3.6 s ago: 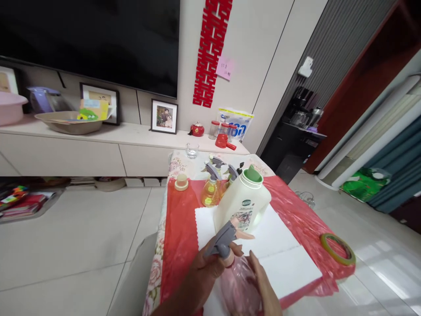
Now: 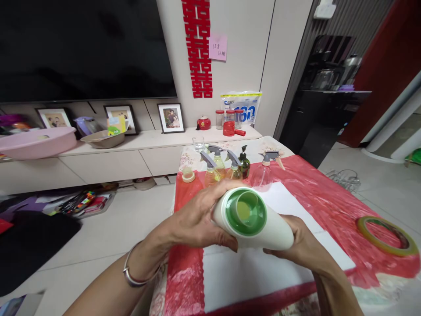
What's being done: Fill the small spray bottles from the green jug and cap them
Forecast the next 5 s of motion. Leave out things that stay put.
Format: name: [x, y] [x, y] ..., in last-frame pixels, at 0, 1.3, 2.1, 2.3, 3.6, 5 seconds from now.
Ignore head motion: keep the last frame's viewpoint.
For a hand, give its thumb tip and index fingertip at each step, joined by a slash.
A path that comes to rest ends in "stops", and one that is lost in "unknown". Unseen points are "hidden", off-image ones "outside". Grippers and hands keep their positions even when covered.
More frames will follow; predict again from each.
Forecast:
pale green detergent jug: [255, 222] [223, 218] [221, 213] [222, 216] [214, 230] [242, 221]
left hand: [244, 255]/[249, 190] [183, 237]/[227, 179] [187, 235]/[224, 170] [184, 242]/[223, 179] [174, 258]/[234, 215] [206, 203]/[218, 171]

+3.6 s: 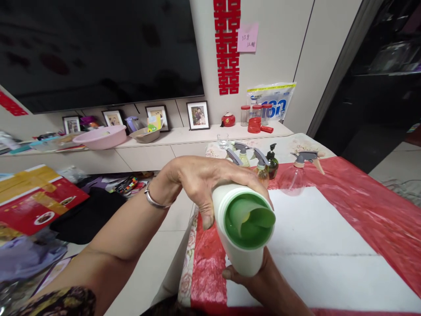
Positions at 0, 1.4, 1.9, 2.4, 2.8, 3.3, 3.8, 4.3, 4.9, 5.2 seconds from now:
pale green detergent jug: [242, 228] [271, 225] [317, 214] [329, 206] [320, 203] [313, 199] [313, 199] [313, 199] [322, 217] [316, 223]
left hand: [213, 250]/[268, 218] [237, 201]/[247, 169] [258, 209]/[254, 174] [255, 225]/[254, 215] [248, 222]/[252, 216] [245, 221]/[248, 216] [239, 214]/[242, 211] [246, 211]/[251, 207] [312, 206]/[321, 173] [298, 222]/[307, 189]
right hand: [223, 273]/[237, 268] [295, 225]/[295, 217] [342, 227]/[350, 215] [354, 213]/[365, 213] [344, 216]/[359, 216] [296, 233]/[301, 227] [232, 234]/[233, 244] [402, 231]/[404, 227] [348, 239]/[349, 234] [342, 241]/[341, 234]

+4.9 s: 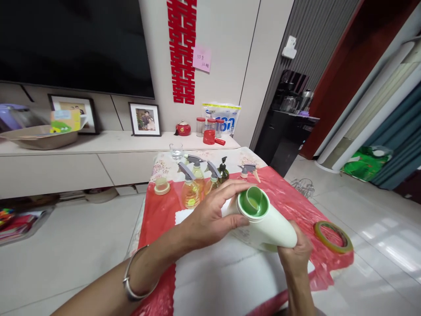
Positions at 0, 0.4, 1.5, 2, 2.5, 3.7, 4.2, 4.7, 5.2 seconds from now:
pale green detergent jug: [262, 222] [258, 229] hidden [260, 210] stops
left hand: [254, 218]/[259, 187] [244, 236]/[250, 203] [198, 225]/[200, 219] [187, 230]/[194, 232] [177, 233]/[178, 260] [178, 230]/[178, 257] [178, 231]/[178, 258] [182, 228]/[186, 251] [222, 194]/[210, 174]

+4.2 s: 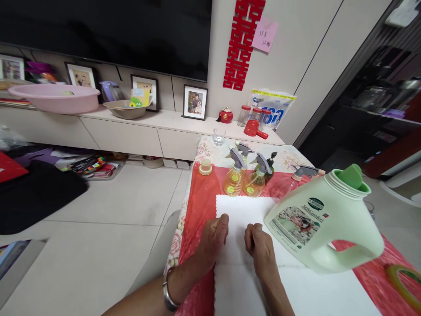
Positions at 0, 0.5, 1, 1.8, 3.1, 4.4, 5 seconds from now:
yellow spray bottle: [254, 183] [254, 183] [257, 180] [260, 186] [256, 253] [259, 244] [263, 257]
grey and green spray head: [262, 164] [262, 164] [262, 164] [269, 170] [268, 207] [259, 205] [257, 210]
left hand: [226, 214]/[221, 238] [230, 213]/[229, 235] [268, 191]/[257, 166] [268, 183]/[269, 179] [274, 229]/[267, 213] [279, 224]/[267, 211] [273, 231]/[270, 221]
right hand: [256, 222]/[251, 250] [257, 223]/[250, 249] [264, 246]/[247, 257] [266, 266]/[251, 260] [265, 280]/[256, 221] [261, 265]/[265, 216] [282, 279]/[258, 221]

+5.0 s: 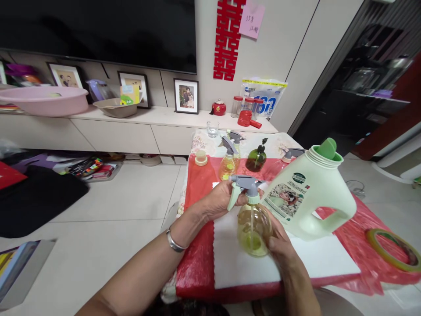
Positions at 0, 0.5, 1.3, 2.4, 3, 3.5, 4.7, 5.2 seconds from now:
pale green detergent jug: [310, 194] [310, 194] [310, 194] [302, 205] [295, 222] [292, 223] [316, 208] [333, 208]
yellow spray bottle: [254, 228] [254, 218] [258, 213] [240, 203] [239, 204] stops
grey and green spray head: [245, 186] [204, 153] [215, 170] stops
left hand: [258, 201]/[257, 195] [217, 158]/[211, 154] [237, 198]/[234, 180] [247, 212]/[237, 186] [248, 214]/[237, 188] [248, 215]/[237, 188] stops
right hand: [268, 241]/[250, 200] [253, 232]/[258, 197] [254, 228]/[269, 193] [323, 232]/[324, 228] [315, 242]/[319, 236] [313, 237]/[320, 235] [346, 198]/[348, 196] [359, 197]/[360, 196]

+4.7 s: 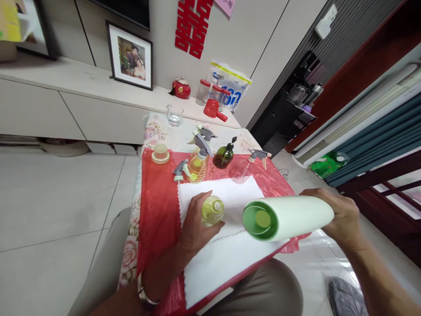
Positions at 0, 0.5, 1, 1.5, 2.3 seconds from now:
pale green detergent jug: [286, 218] [297, 215] [291, 214] [282, 213] [280, 211]
right hand: [303, 204]/[303, 201] [309, 202]/[309, 200] [305, 203]/[304, 199] [304, 206]/[298, 197] [296, 206]/[293, 194]

